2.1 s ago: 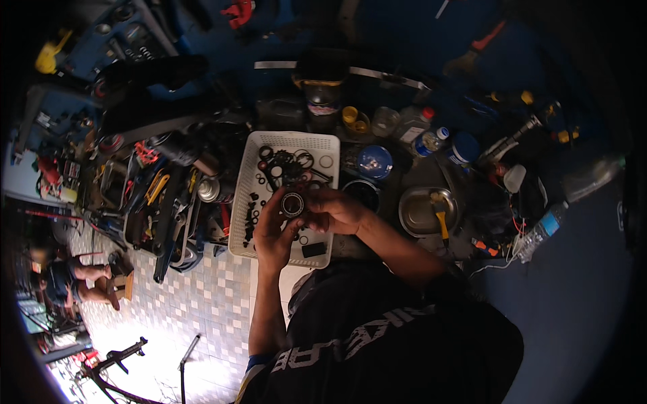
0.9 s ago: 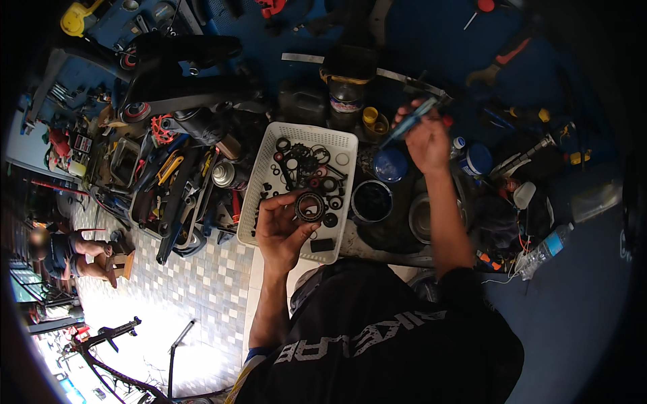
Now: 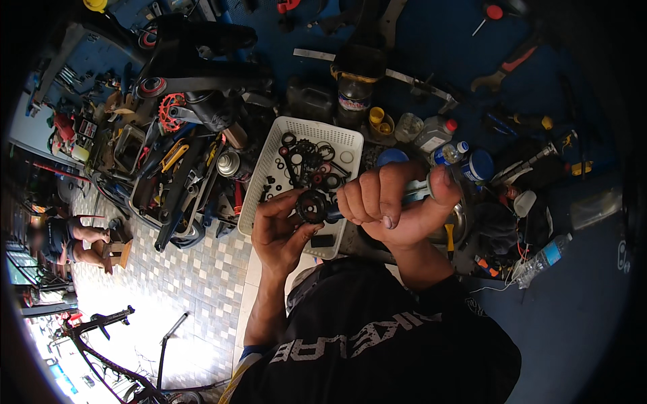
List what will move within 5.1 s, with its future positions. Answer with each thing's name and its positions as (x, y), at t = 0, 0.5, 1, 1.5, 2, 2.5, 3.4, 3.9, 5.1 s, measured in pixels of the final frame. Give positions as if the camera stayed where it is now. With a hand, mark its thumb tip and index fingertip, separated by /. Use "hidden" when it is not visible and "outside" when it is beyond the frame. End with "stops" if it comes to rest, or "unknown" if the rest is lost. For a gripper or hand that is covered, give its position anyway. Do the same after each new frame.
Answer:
black ring-shaped bearing cup: (312, 206) (313, 210) (318, 218) (317, 221) (272, 227) (231, 237) (260, 227) (263, 226) (235, 228)
blue grease syringe: (389, 199) (382, 204) (372, 212) (375, 211) (346, 117) (310, 147) (327, 161) (315, 151) (293, 195)
left hand: (316, 226)/(290, 200) (315, 229)/(295, 196) (319, 237)/(310, 202) (307, 236)/(310, 207) (263, 239)/(266, 215) (223, 249)/(224, 226) (253, 239)/(252, 214) (257, 238)/(255, 213) (227, 241)/(226, 215)
right hand: (453, 165)/(394, 222) (444, 171)/(394, 229) (429, 184)/(378, 242) (429, 176)/(389, 234) (327, 122)/(327, 125) (307, 155)/(305, 145) (334, 167)/(328, 164) (320, 156)/(307, 146) (308, 197)/(297, 195)

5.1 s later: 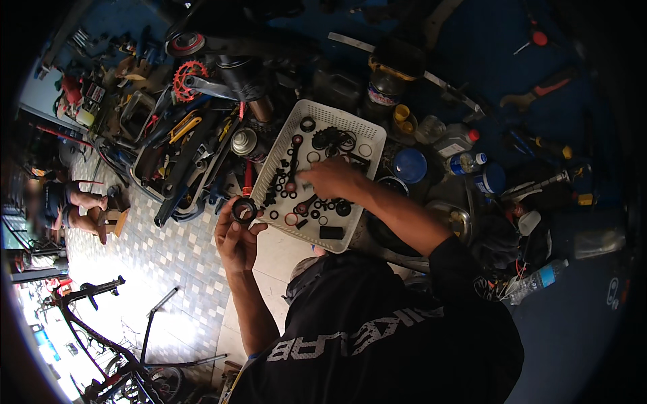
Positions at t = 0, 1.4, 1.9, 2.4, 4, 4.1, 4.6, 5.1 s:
black ring-shaped bearing cup: (244, 210) (257, 204) (256, 206) (255, 209) (259, 198) (264, 194) (249, 215) (242, 219)
blue grease syringe: (306, 182) (299, 185) (331, 189) (352, 155) hidden hidden (304, 178) (322, 148)
left hand: (234, 224)/(235, 196) (247, 218)/(249, 191) (245, 221)/(247, 193) (245, 223)/(248, 192) (248, 210)/(253, 179) (251, 209)/(256, 177) (238, 229)/(240, 200) (231, 232)/(233, 204)
right hand: (321, 185)/(310, 182) (308, 206)/(303, 186) (332, 200)/(324, 184) (357, 162)/(348, 151) (318, 190)/(318, 185) (333, 176)/(332, 171) (310, 184)/(307, 172) (322, 155)/(321, 147)

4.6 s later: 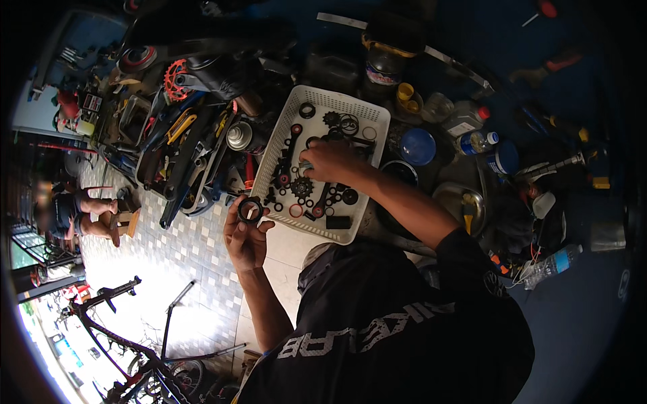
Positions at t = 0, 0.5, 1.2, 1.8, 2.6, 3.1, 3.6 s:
black ring-shaped bearing cup: (251, 210) (244, 215) (239, 216) (239, 219) (243, 211) (243, 207) (246, 206)
blue grease syringe: (307, 166) (324, 134) (304, 161) (307, 161) (310, 160) (316, 144) (287, 192)
left hand: (240, 226)/(241, 195) (234, 229)/(234, 199) (231, 232)/(230, 202) (230, 235)/(230, 204) (233, 227)/(234, 197) (232, 223)/(234, 191) (235, 223)/(237, 190)
right hand: (313, 172)/(310, 159) (324, 141)/(323, 132) (311, 167)/(312, 156) (311, 196)/(303, 177) (316, 170)/(304, 158) (316, 155)/(303, 139) (300, 199)/(295, 195)

